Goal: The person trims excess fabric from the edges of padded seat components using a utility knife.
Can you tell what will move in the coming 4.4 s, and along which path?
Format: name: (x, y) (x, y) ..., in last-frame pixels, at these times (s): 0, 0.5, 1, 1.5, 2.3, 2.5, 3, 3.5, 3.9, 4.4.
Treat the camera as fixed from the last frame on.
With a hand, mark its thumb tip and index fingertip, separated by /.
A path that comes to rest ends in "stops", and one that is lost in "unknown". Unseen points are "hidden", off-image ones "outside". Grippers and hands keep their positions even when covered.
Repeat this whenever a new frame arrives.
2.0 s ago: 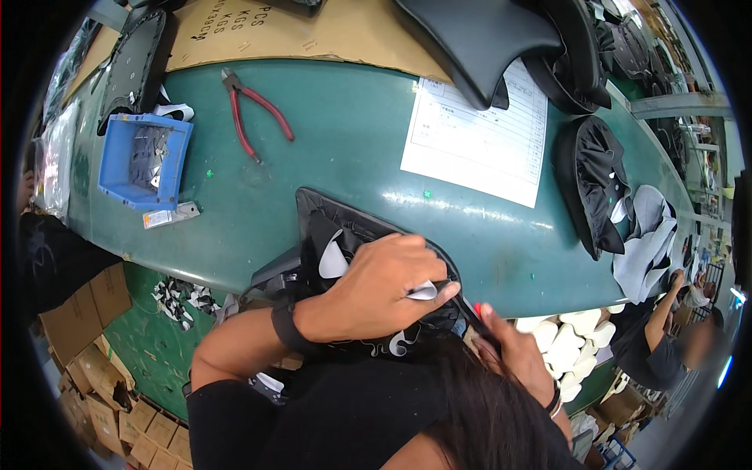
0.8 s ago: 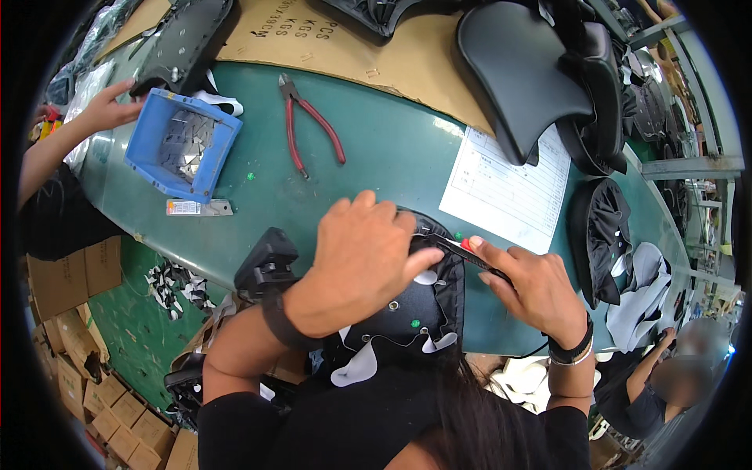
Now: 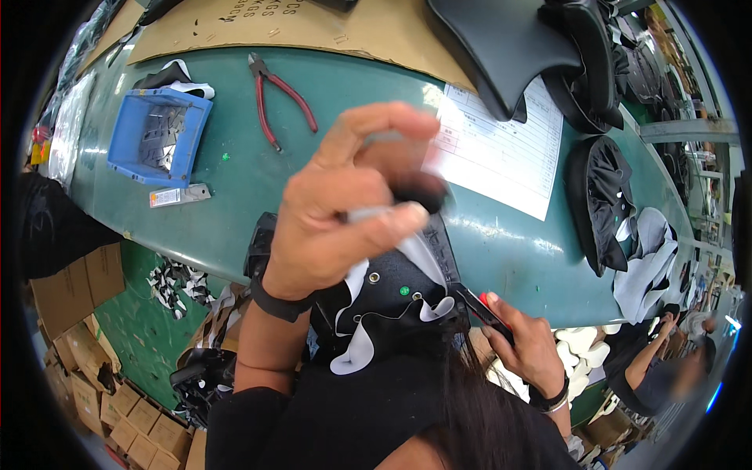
red and black utility knife: (482, 310) (486, 322) (479, 279) (464, 248) (472, 303) (472, 331) (462, 263) (466, 216) (522, 190) (527, 223)
black padded seat with green sticker: (385, 288) (384, 271) (364, 260) (358, 259) (354, 253) (368, 258) (380, 279) (366, 265) (182, 27) (182, 27)
black and white fabric strip: (405, 241) (418, 281) (407, 273) (390, 301) (377, 271) (392, 281) (361, 235) (250, 229) (301, 152) (317, 123)
left hand: (433, 222)/(421, 220) (443, 205)/(410, 224) (465, 225)/(439, 232) (417, 219)/(395, 212) (433, 293)/(408, 285) (431, 243)/(402, 248) (288, 83)/(317, 116) (307, 250)/(301, 228) (300, 41)/(312, 59) outside
right hand: (488, 332)/(490, 294) (485, 338)/(490, 301) (470, 301)/(488, 257) (464, 269)/(475, 227) (487, 324)/(477, 287) (469, 353)/(483, 314) (465, 290)/(473, 250) (460, 240)/(472, 212) (511, 198)/(519, 176) (520, 221)/(525, 207)

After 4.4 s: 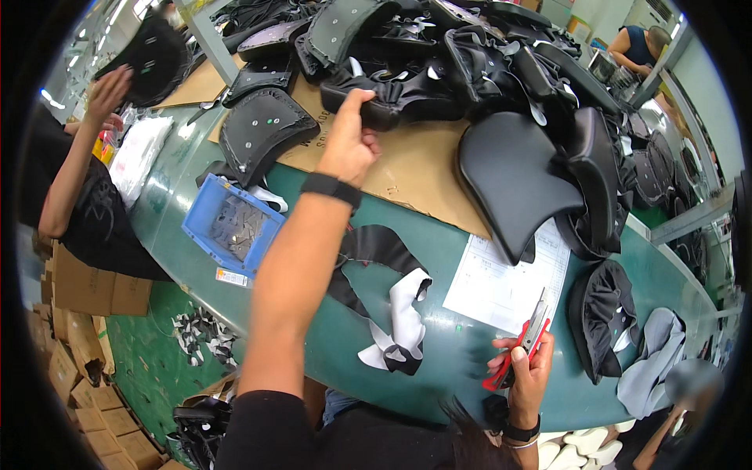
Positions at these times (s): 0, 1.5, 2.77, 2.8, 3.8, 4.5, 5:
red and black utility knife: (524, 344) (505, 393) (482, 410) (481, 413) (485, 366) (497, 379) (491, 371)
black padded seat with metal eyelets: (394, 100) (420, 360) (422, 369) (422, 366) (409, 345) (407, 327) (402, 324)
black and white fabric strip: hidden (434, 374) (434, 375) (439, 366) (404, 384) (423, 373) (430, 358)
left hand: (370, 89)/(366, 107) (429, 366)/(435, 359) (463, 325)/(442, 328) (453, 308)/(436, 317) (449, 326)/(433, 317) (457, 377)/(434, 364) (482, 332)/(474, 333)
right hand: (518, 344)/(525, 331) (504, 407)/(492, 379) (474, 423)/(493, 393) (471, 430)/(492, 400) (486, 386)/(492, 354) (508, 395)/(499, 364) (493, 394)/(504, 362)

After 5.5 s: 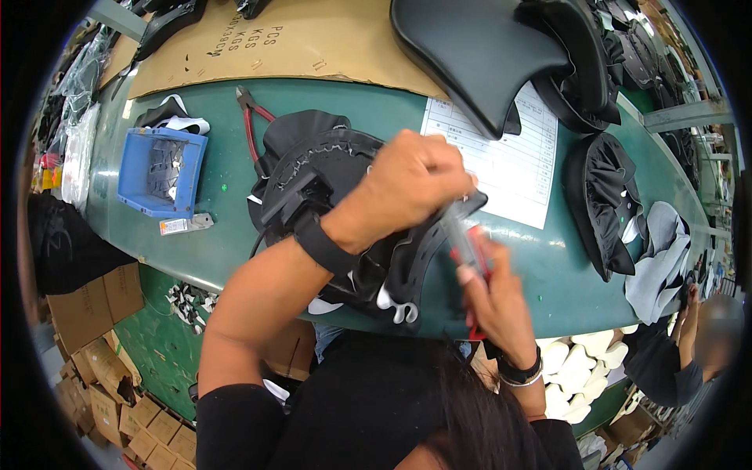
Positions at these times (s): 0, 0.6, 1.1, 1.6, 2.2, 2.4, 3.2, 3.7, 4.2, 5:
red and black utility knife: (469, 264) (472, 282) (460, 308) (444, 266) (441, 283) (447, 231) (435, 228) (552, 123) (512, 164) (486, 228)
black padded seat with metal eyelets: (358, 223) (316, 303) (327, 273) (283, 306) (239, 310) (321, 269) (327, 268) (250, 45) (187, 54) (187, 54)
black padded seat with smooth cover: (472, 53) (472, 53) (472, 53) (472, 53) (472, 53) (472, 53) (472, 53) (472, 53) (463, 98) (357, 251)
black and white fabric strip: (388, 247) (323, 290) (351, 276) (277, 267) (214, 274) (278, 256) (224, 303) (272, 243) (322, 309) hidden
left hand: (473, 185)/(438, 194) (326, 237)/(333, 230) (397, 257)/(378, 261) (299, 134)/(311, 190) (203, 222)/(235, 211) (367, 225)/(351, 207) (168, 295)/(160, 286) (169, 97)/(220, 87) (328, 324)/(317, 289) (408, 275)/(445, 242)
right hand: (460, 269)/(473, 232) (483, 297)/(465, 261) (460, 332)/(463, 292) (456, 290)/(451, 248) (436, 307)/(452, 260) (443, 257)/(453, 197) (406, 255)/(432, 227) (527, 131)/(540, 106) (488, 200)/(483, 161) (482, 249)/(482, 216)

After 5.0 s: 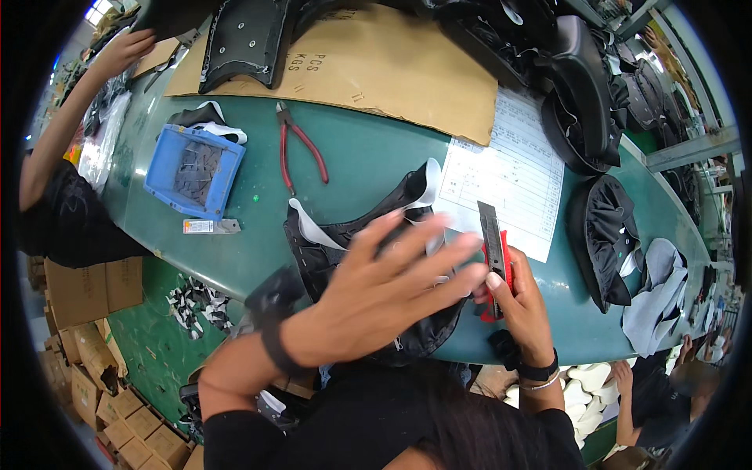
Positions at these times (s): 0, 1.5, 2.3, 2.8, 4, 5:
red and black utility knife: (495, 258) (481, 339) (475, 275) (470, 343) (468, 322) (466, 315)
black padded seat with smooth cover: (378, 270) (382, 291) (368, 306) (373, 287) (356, 277) (347, 268)
black and white fabric strip: hidden (369, 259) (349, 265) (348, 255) (376, 285) (382, 300)
left hand: (424, 293)/(459, 266) (365, 212)/(343, 237) (348, 245)/(341, 251) (378, 220)/(371, 230) (400, 252)/(409, 247) (395, 310)/(378, 298)
right hand: (490, 277)/(492, 248) (486, 357)/(490, 320) (492, 295)/(480, 255) (466, 355)/(475, 317) (467, 347)/(476, 309) (483, 330)/(465, 300)

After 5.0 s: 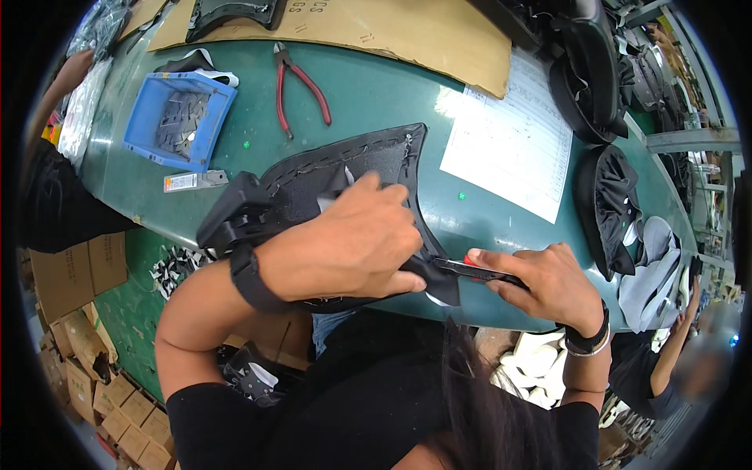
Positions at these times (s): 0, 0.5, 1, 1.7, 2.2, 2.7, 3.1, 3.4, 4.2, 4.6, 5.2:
red and black utility knife: (479, 271) (460, 293) (455, 234) (507, 126) (614, 90) (624, 209) (513, 224) (516, 214) (506, 275) (501, 254) (505, 276)
black padded seat with smooth cover: (353, 217) (343, 228) (370, 255) (292, 99) outside outside outside outside outside outside hidden
black padded seat with green sticker: (595, 65) (595, 65) (595, 65) (595, 65) (603, 34) (603, 161) (402, 224) (397, 227) (408, 225) (411, 239) (398, 242)
black and white fabric strip: (394, 253) (369, 218) (322, 174) (201, 194) (326, 293) hidden hidden hidden hidden hidden hidden
black and white fabric strip: hidden hidden hidden hidden hidden hidden hidden hidden (412, 233) (410, 259) (405, 277)
left hand: (405, 266)/(387, 252) (377, 164)/(349, 178) (279, 38)/(323, 96) (175, 142)/(204, 114) (335, 226)/(324, 188) (526, 159)/(586, 104) (346, 239)/(296, 195) (440, 247)/(469, 206) (437, 233)/(463, 211) (467, 228)/(441, 233) (468, 236)/(440, 225)
right hand: (497, 288)/(479, 255) (464, 317)/(469, 274) (456, 268)/(469, 217) (488, 131)/(497, 110) (618, 71)/(609, 56) (597, 233)/(605, 157) (503, 240)/(511, 211) (513, 234)/(523, 191) (510, 306)/(513, 263) (508, 277)/(505, 232) (510, 302)/(515, 258)

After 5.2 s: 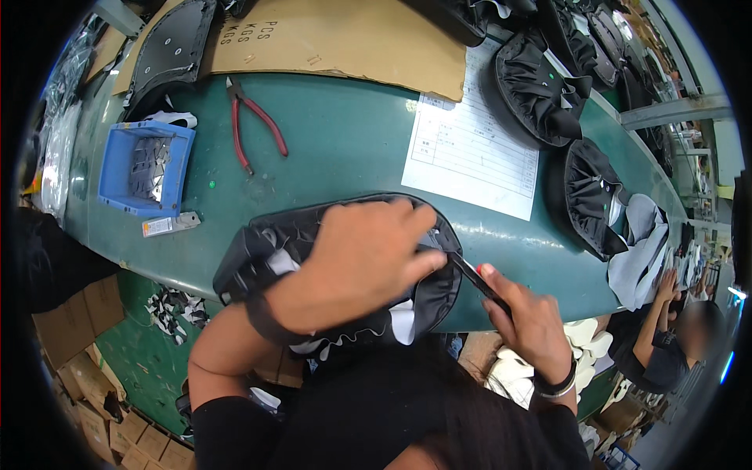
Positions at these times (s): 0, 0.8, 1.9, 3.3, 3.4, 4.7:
red and black utility knife: (482, 283) (454, 244) (456, 279) (471, 260) (479, 252) (435, 296)
black padded seat with green sticker: (364, 268) (340, 266) (341, 256) (332, 249) (329, 247) (306, 246)
black and white fabric strip: (376, 300) (368, 296) (355, 304) (353, 250) (353, 249) (331, 224)
left hand: (436, 252)/(405, 245) (408, 233)/(386, 225) (399, 252)/(389, 236) (408, 240)/(390, 229) (410, 245)/(390, 236) (358, 142)/(338, 170)
right hand: (490, 308)/(490, 265) (466, 272)/(455, 228) (467, 299)/(460, 257) (473, 280)/(474, 237) (475, 278)/(476, 234) (443, 313)/(432, 273)

